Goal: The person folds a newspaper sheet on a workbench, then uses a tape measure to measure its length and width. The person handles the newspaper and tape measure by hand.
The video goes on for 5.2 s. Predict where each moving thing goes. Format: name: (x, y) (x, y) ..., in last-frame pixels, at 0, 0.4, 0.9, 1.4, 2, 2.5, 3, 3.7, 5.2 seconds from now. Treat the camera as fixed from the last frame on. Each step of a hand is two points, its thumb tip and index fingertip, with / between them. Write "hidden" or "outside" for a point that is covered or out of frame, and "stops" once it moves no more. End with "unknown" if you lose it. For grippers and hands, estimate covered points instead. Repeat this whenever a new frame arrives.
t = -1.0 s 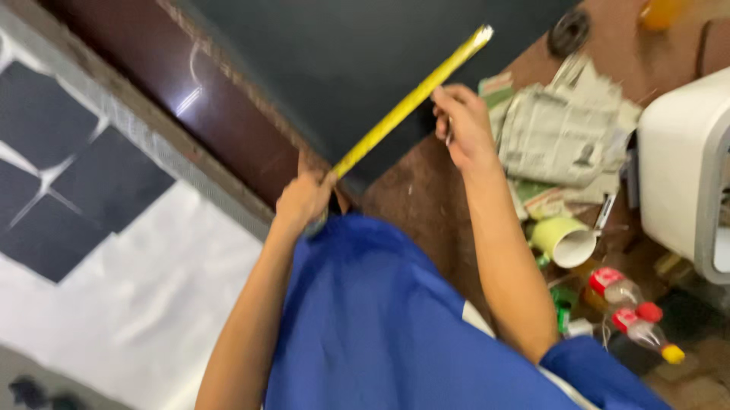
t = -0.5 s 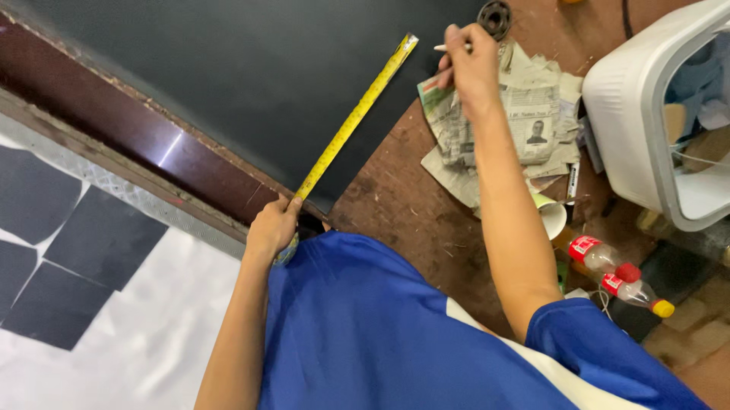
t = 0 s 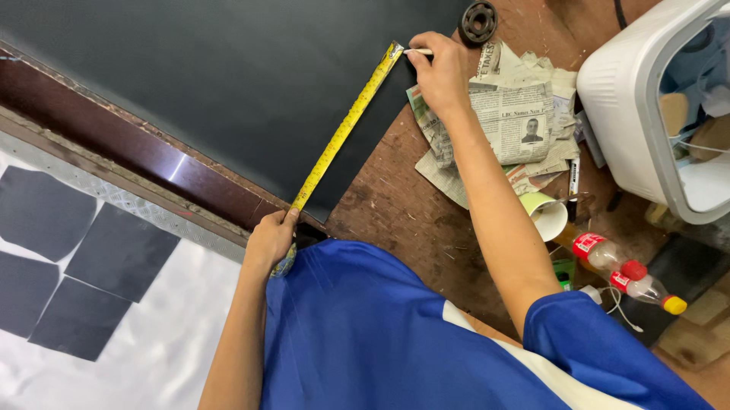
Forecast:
yellow tape measure: (338, 141) (336, 140) (336, 140) (336, 144) (327, 156) (159, 39) outside outside outside
small white marking pencil: (419, 51) (418, 52) (416, 54) (415, 55) (428, 64) (382, 153) hidden hidden hidden
folded rectangular newspaper sheet: hidden hidden hidden hidden hidden outside outside outside (247, 6)
left hand: (294, 208)/(293, 226) (294, 210)/(292, 230) (294, 208)/(292, 229) (295, 209)/(294, 231) (292, 218)/(292, 231) (169, 156)/(189, 177) (21, 28)/(46, 67) outside outside
right hand: (411, 52)/(415, 42) (411, 55)/(412, 51) (422, 54)/(419, 51) (412, 59)/(411, 51) (424, 53)/(421, 48) (387, 123)/(379, 116) outside outside (180, 55)/(195, 10)

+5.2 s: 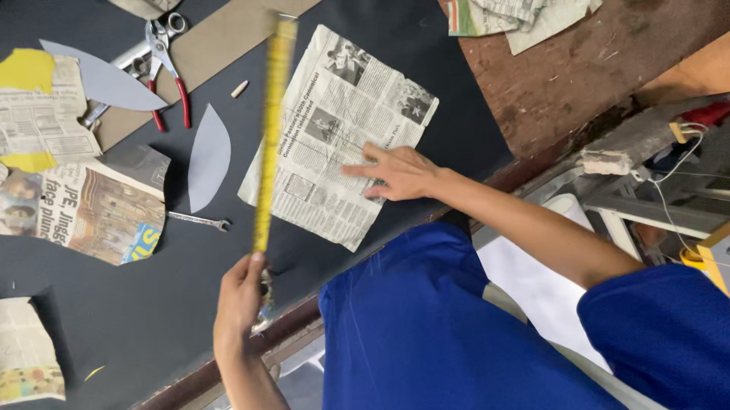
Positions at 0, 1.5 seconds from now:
yellow tape measure: (269, 159) (339, 163)
left hand: (260, 258)/(272, 273) (302, 240)/(299, 255)
right hand: (363, 195)/(343, 170) (383, 116)/(388, 121)

